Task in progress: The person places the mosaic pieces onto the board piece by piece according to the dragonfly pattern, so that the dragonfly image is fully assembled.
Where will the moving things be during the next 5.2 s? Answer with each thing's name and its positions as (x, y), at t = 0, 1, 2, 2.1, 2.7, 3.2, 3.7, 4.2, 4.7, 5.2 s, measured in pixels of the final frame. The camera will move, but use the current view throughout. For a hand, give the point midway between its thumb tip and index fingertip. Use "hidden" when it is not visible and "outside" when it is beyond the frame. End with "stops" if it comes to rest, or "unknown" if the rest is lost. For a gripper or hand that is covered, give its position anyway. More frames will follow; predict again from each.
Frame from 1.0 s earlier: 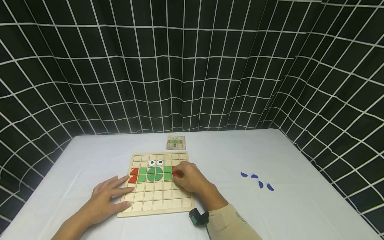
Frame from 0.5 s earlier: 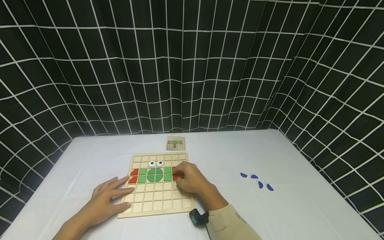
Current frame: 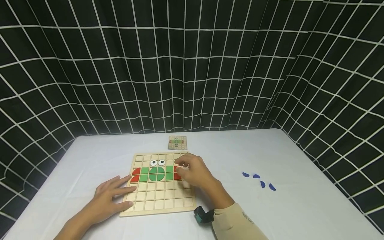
blue semicircle mosaic piece: (245, 175) (245, 175) (245, 175) (245, 175) (243, 176) (239, 167) (224, 162) (196, 166) (167, 169) (154, 174)
right hand: (180, 167) (239, 150) (252, 172) (250, 173) (246, 177) (243, 170) (229, 165) (199, 169) (170, 171) (157, 177)

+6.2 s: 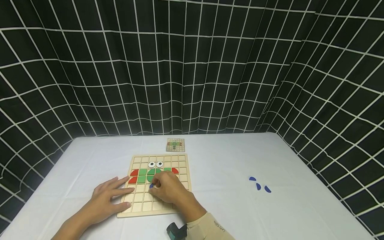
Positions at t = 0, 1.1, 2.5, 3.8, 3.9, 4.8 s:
blue semicircle mosaic piece: (253, 179) (253, 179) (253, 179) (245, 178) (245, 178) (245, 171)
right hand: (154, 188) (174, 168) (250, 160) (248, 178) (247, 179) (247, 173)

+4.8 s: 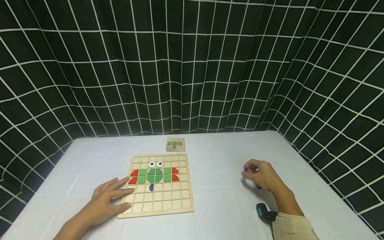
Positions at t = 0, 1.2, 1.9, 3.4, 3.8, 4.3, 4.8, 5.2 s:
blue semicircle mosaic piece: (246, 170) (230, 159) (185, 156) (157, 186) stops
right hand: (248, 172) (232, 162) (186, 159) (158, 188) (157, 187) (161, 175) (176, 173) (203, 172)

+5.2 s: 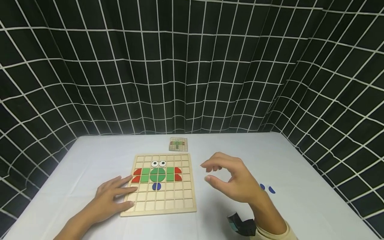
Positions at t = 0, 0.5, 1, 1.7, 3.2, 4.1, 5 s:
blue semicircle mosaic piece: (262, 187) (262, 187) (262, 187) (262, 186) (260, 179) (254, 170) (194, 166)
right hand: (208, 173) (247, 166) (264, 173) (265, 186) (264, 181) (256, 173) (196, 169)

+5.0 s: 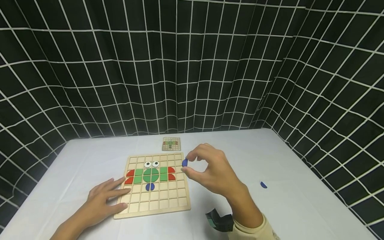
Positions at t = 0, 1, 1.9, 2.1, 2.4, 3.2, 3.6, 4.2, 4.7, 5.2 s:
blue semicircle mosaic piece: (185, 163) (149, 178) (146, 194) stops
right hand: (188, 167) (152, 181) (149, 198) (149, 197) (150, 196) (178, 172) (210, 174) (252, 167) (263, 174) (264, 185)

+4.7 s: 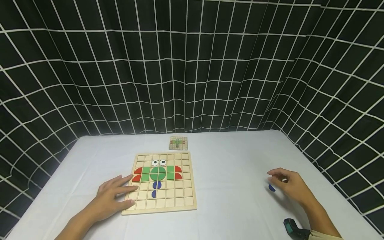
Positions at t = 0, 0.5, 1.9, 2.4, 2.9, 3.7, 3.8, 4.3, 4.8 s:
blue semicircle mosaic piece: (271, 188) (269, 186) (271, 180) (267, 172) (255, 168) (197, 167) (190, 167) (169, 171) (161, 182)
right hand: (272, 177) (272, 188) (272, 182) (268, 173) (255, 171) (198, 169) (192, 169) (170, 172) (163, 183)

